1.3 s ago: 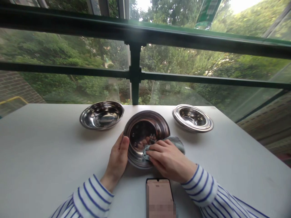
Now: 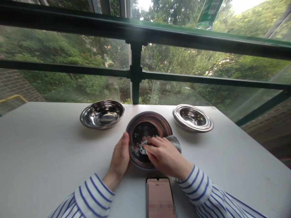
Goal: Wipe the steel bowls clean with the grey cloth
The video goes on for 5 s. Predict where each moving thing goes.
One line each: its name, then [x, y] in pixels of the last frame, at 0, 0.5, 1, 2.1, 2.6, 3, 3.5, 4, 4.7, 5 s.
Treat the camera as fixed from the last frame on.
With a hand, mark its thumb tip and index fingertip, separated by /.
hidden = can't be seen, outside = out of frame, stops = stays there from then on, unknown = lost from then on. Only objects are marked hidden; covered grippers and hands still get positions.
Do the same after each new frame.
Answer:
grey cloth: [160, 145] [152, 154] [160, 148] [155, 146] [144, 157] [150, 152] [149, 153] [146, 154] [142, 158] [134, 164]
left hand: [126, 135]/[136, 132] [125, 135]/[135, 133] [123, 135]/[132, 131] [123, 135]/[131, 128] [124, 136]/[133, 131] [124, 137]/[133, 131] [125, 138]/[133, 133] [126, 138]/[135, 132] [123, 137]/[133, 133] [119, 136]/[130, 132]
right hand: [148, 153]/[144, 153] [144, 159]/[138, 158] [152, 158]/[145, 150] [164, 149]/[154, 143] [149, 160]/[145, 158] [156, 154]/[147, 144] [155, 159]/[147, 152] [151, 157]/[146, 154] [146, 163]/[142, 163] [143, 172]/[134, 163]

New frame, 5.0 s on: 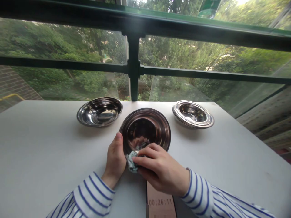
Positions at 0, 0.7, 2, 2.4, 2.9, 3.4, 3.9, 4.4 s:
grey cloth: [134, 161] [133, 157] [135, 158] [141, 150] [136, 148] [135, 148] [150, 140] [144, 149]
left hand: [119, 133]/[129, 129] [118, 131]/[132, 133] [124, 134]/[134, 130] [129, 134]/[138, 128] stops
right hand: [143, 169]/[134, 160] [139, 165]/[133, 157] [143, 167]/[134, 157] [145, 153]/[143, 156] [139, 151]/[136, 150] [139, 152]/[135, 152] [151, 142]/[149, 144] [147, 148]/[146, 151]

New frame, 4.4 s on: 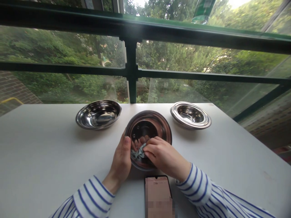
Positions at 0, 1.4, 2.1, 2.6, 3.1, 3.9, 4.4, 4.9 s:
round steel bowl: [148, 140] [150, 143] [147, 137] [144, 134] [143, 136] [145, 136] [144, 139] [149, 135]
grey cloth: [143, 151] [136, 156] [141, 151] [131, 155] [133, 156] [146, 148] [137, 157] [137, 151]
left hand: [126, 137]/[136, 131] [127, 138]/[138, 134] [125, 137]/[135, 130] [121, 137]/[132, 134] [120, 136]/[131, 133] [121, 131]/[133, 126] [119, 129]/[130, 125] [129, 135]/[136, 127]
right hand: [146, 150]/[145, 153] [139, 159]/[135, 160] [143, 155]/[140, 155] [139, 166]/[131, 152] [142, 164]/[133, 155] [150, 157]/[144, 150] [143, 172]/[136, 157] [139, 162]/[134, 149]

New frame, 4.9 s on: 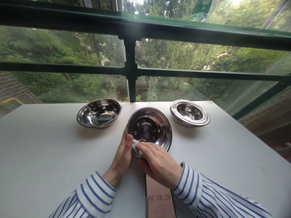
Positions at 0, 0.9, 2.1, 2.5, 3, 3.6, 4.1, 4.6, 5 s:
round steel bowl: [149, 133] [147, 136] [147, 135] [146, 136] [145, 133] [144, 133] [144, 135] [150, 134] [150, 137]
grey cloth: [137, 148] [154, 140] [141, 148] [141, 149] [151, 142] [144, 148] [143, 153] [142, 147] [150, 146]
left hand: [130, 133]/[136, 125] [126, 131]/[135, 125] [124, 130]/[134, 129] [123, 131]/[132, 128] [123, 131]/[132, 125] [121, 132]/[130, 124] [117, 129]/[132, 123] [126, 135]/[130, 121] [127, 133]/[137, 126]
right hand: [140, 159]/[134, 146] [156, 146]/[155, 146] [146, 155]/[145, 155] [145, 154]/[144, 154] [153, 150]/[150, 148] [151, 158]/[142, 149] [153, 164]/[142, 152] [147, 158]/[142, 147] [154, 150]/[151, 150]

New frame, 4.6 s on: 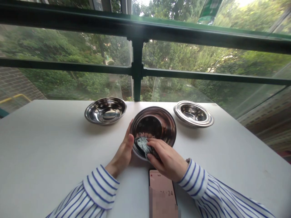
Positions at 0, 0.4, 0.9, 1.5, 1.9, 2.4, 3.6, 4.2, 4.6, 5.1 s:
round steel bowl: [153, 133] [153, 136] [153, 135] [158, 139] [154, 137] [154, 137] [148, 133] [147, 133] [149, 136] [150, 138]
grey cloth: [145, 145] [152, 145] [154, 129] [151, 128] [154, 128] [139, 142] [134, 137] [135, 141] [141, 147] [140, 149]
left hand: [130, 132]/[134, 120] [131, 131]/[141, 124] [133, 130]/[141, 124] [136, 132]/[144, 123] [134, 130]/[143, 124] [131, 129]/[141, 126] [128, 128]/[136, 125] [125, 126]/[135, 124] [125, 128]/[134, 126] [125, 129]/[134, 127]
right hand: [149, 156]/[145, 145] [156, 149]/[153, 149] [155, 138]/[151, 135] [152, 133]/[148, 126] [157, 133]/[152, 128] [145, 147]/[140, 147] [137, 141]/[134, 142] [140, 146]/[140, 150] [147, 150]/[149, 156] [147, 152]/[148, 158]

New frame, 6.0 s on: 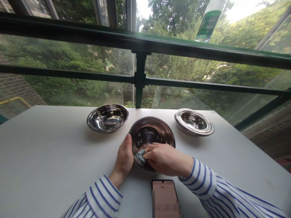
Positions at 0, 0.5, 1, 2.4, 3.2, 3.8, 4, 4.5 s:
round steel bowl: [151, 144] [149, 142] [151, 143] [150, 141] [149, 140] stops
grey cloth: [142, 155] [134, 150] [147, 153] [145, 132] [134, 131] [159, 134] [159, 134] [139, 161]
right hand: [149, 160]/[151, 165] [136, 154]/[138, 158] [151, 159]/[153, 163] [147, 136]/[145, 137] [138, 135]/[136, 134] [158, 142]/[158, 144] [160, 140]/[158, 141] [146, 171]/[134, 151]

